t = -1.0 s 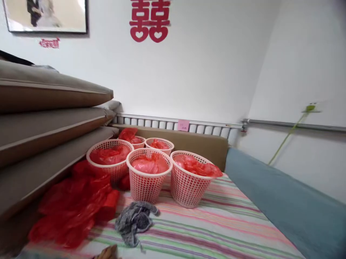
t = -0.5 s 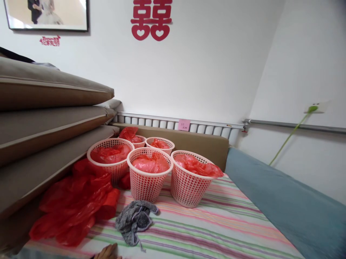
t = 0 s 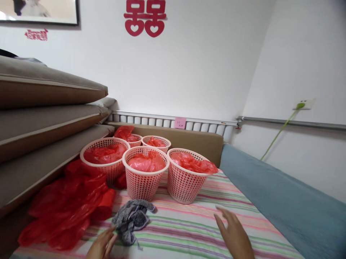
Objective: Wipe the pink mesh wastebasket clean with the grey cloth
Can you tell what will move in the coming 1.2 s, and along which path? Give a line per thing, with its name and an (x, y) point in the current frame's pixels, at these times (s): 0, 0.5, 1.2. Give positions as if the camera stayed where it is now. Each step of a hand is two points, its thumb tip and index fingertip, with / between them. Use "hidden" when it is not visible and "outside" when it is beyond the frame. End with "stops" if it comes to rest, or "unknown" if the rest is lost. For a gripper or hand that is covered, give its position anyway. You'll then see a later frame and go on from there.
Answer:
pink mesh wastebasket: (187, 178) (193, 182) (198, 196)
filled red plastic bag: (194, 163) (194, 163) (202, 197)
left hand: (119, 232)/(121, 228) (144, 226)/(147, 221) (203, 208)/(207, 207)
right hand: (213, 207)/(212, 198) (202, 192)/(199, 194) (214, 234)/(206, 234)

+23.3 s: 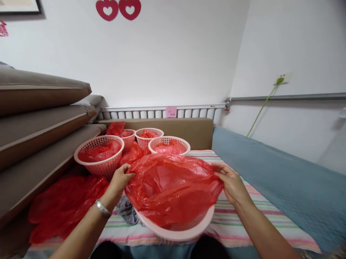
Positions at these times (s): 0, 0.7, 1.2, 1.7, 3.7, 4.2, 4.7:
empty red plastic bag: (173, 189) (173, 190) (172, 187) (172, 185) (185, 200) (179, 191) (178, 196)
left hand: (139, 174)/(133, 171) (145, 168)/(141, 167) (147, 156)/(146, 156) (149, 159)/(148, 155) (154, 173)/(151, 178) (151, 165)/(149, 170) (135, 203)/(140, 193)
right hand: (214, 173)/(212, 166) (198, 162)/(198, 168) (197, 161)/(194, 154) (196, 159)/(190, 156) (189, 164)/(192, 166) (219, 181)/(216, 177) (207, 214)/(201, 209)

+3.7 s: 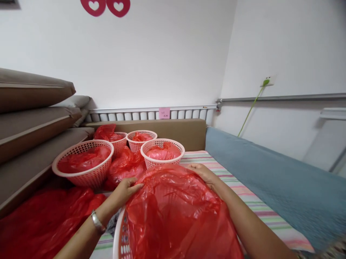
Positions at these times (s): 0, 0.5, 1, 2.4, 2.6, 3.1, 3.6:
pink mesh wastebasket: (173, 234) (171, 226) (171, 235) (162, 224) (165, 222) (167, 228) (167, 228)
empty red plastic bag: (181, 214) (174, 202) (173, 212) (168, 199) (169, 200) (166, 203) (168, 200)
left hand: (146, 184)/(143, 190) (143, 174)/(140, 180) (121, 229)/(127, 215) (182, 252)/(182, 228) (181, 243)/(182, 221) (137, 221)/(144, 218) (135, 202)/(133, 188)
right hand: (185, 170)/(188, 173) (218, 189)/(214, 183) (207, 233)/(201, 227) (206, 224)/(194, 213) (208, 243)/(200, 238) (202, 245)/(195, 243) (210, 245)/(200, 229)

